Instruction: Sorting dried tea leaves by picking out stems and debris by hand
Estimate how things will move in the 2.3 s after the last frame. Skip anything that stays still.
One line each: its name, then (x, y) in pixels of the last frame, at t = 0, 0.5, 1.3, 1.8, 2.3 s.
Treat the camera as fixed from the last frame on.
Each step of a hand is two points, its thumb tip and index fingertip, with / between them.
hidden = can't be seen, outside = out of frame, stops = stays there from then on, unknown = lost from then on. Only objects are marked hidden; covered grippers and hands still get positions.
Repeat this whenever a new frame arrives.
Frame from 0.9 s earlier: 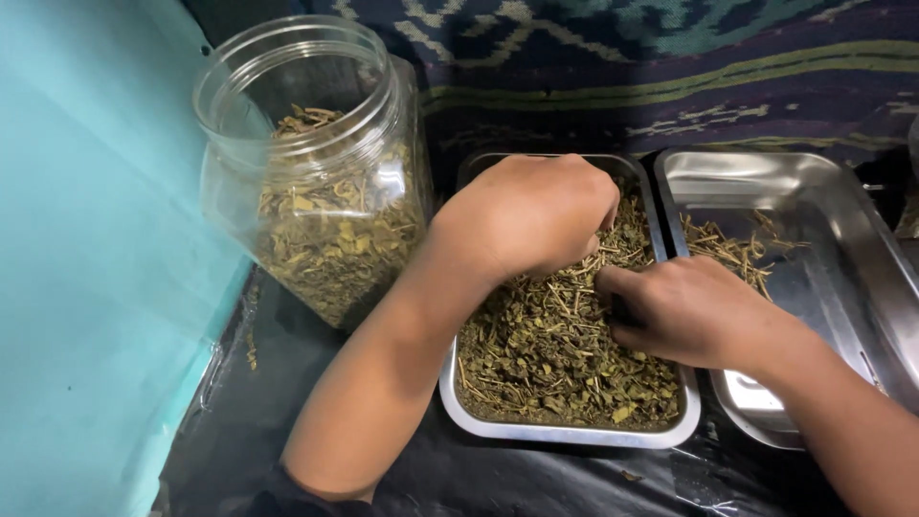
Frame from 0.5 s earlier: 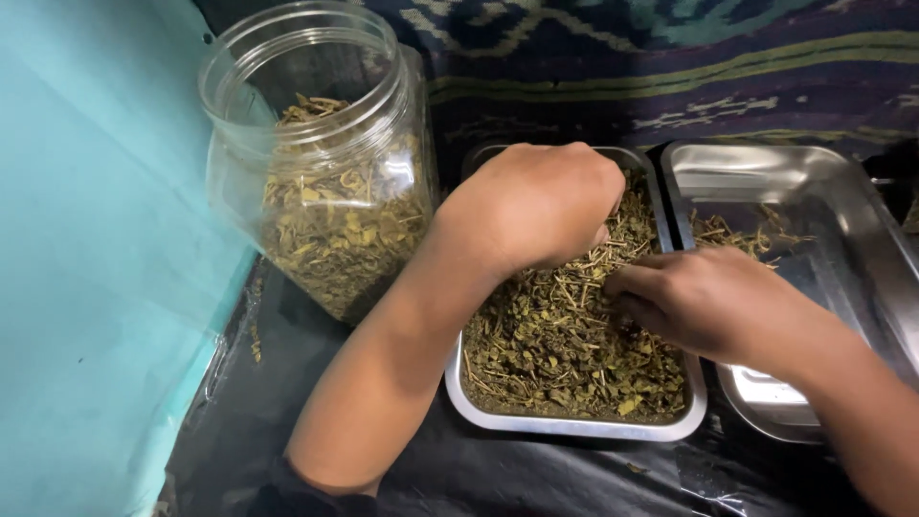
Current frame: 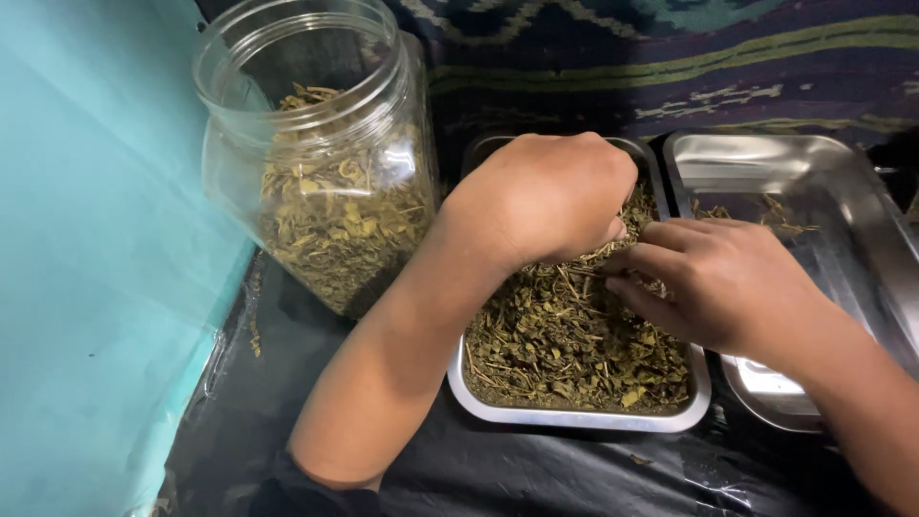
left hand: (617, 228)/(597, 209) (615, 223)/(593, 212) (611, 225)/(601, 194) (594, 213)/(588, 200) (593, 207)/(593, 205)
right hand: (613, 285)/(619, 268) (610, 294)/(576, 276) (625, 271)/(618, 259) (614, 289)/(592, 253) (611, 282)/(598, 262)

